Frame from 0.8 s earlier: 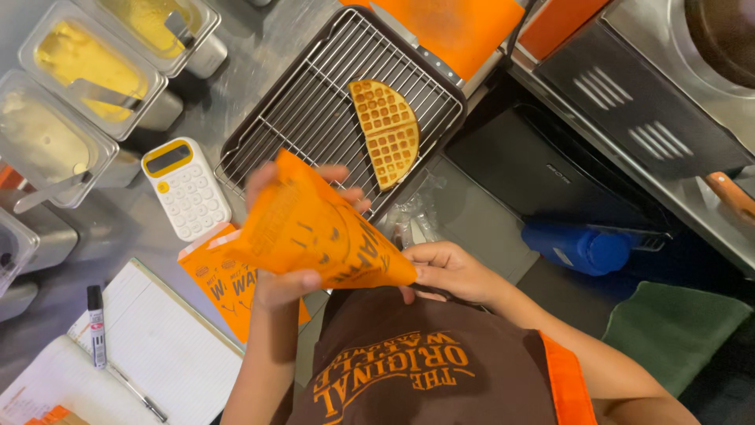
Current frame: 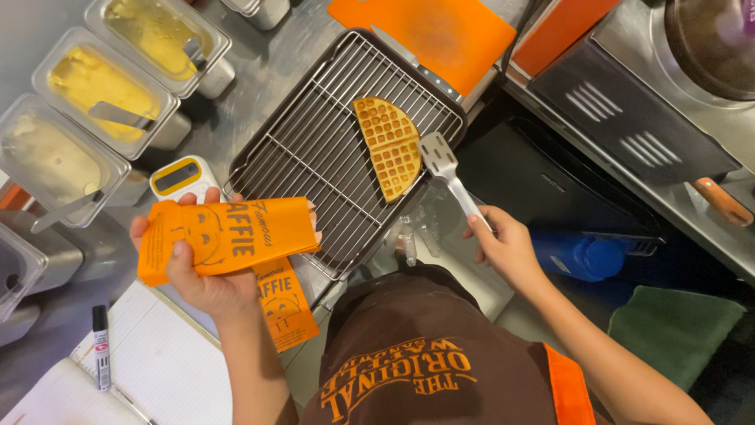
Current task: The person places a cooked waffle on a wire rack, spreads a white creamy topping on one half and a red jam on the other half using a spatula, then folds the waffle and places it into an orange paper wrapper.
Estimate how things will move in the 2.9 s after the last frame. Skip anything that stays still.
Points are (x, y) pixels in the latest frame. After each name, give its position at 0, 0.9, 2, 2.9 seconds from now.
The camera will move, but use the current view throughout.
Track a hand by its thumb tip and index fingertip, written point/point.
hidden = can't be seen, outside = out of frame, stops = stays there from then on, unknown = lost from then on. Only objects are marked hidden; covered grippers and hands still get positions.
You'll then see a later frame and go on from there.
orange paper waffle wrapper: (230, 238) (102, 281) (238, 218) (269, 190)
folded waffle: (390, 146) (336, 206) (383, 221) (299, 176)
metal tongs: (458, 189) (386, 213) (407, 215) hidden
left hand: (182, 243)/(143, 219) (46, 333)/outside (181, 261)/(120, 182) (262, 208)/(248, 205)
right hand: (473, 218)/(466, 218) (420, 221)/(415, 203) (429, 223)/(411, 218) (350, 173)/(351, 161)

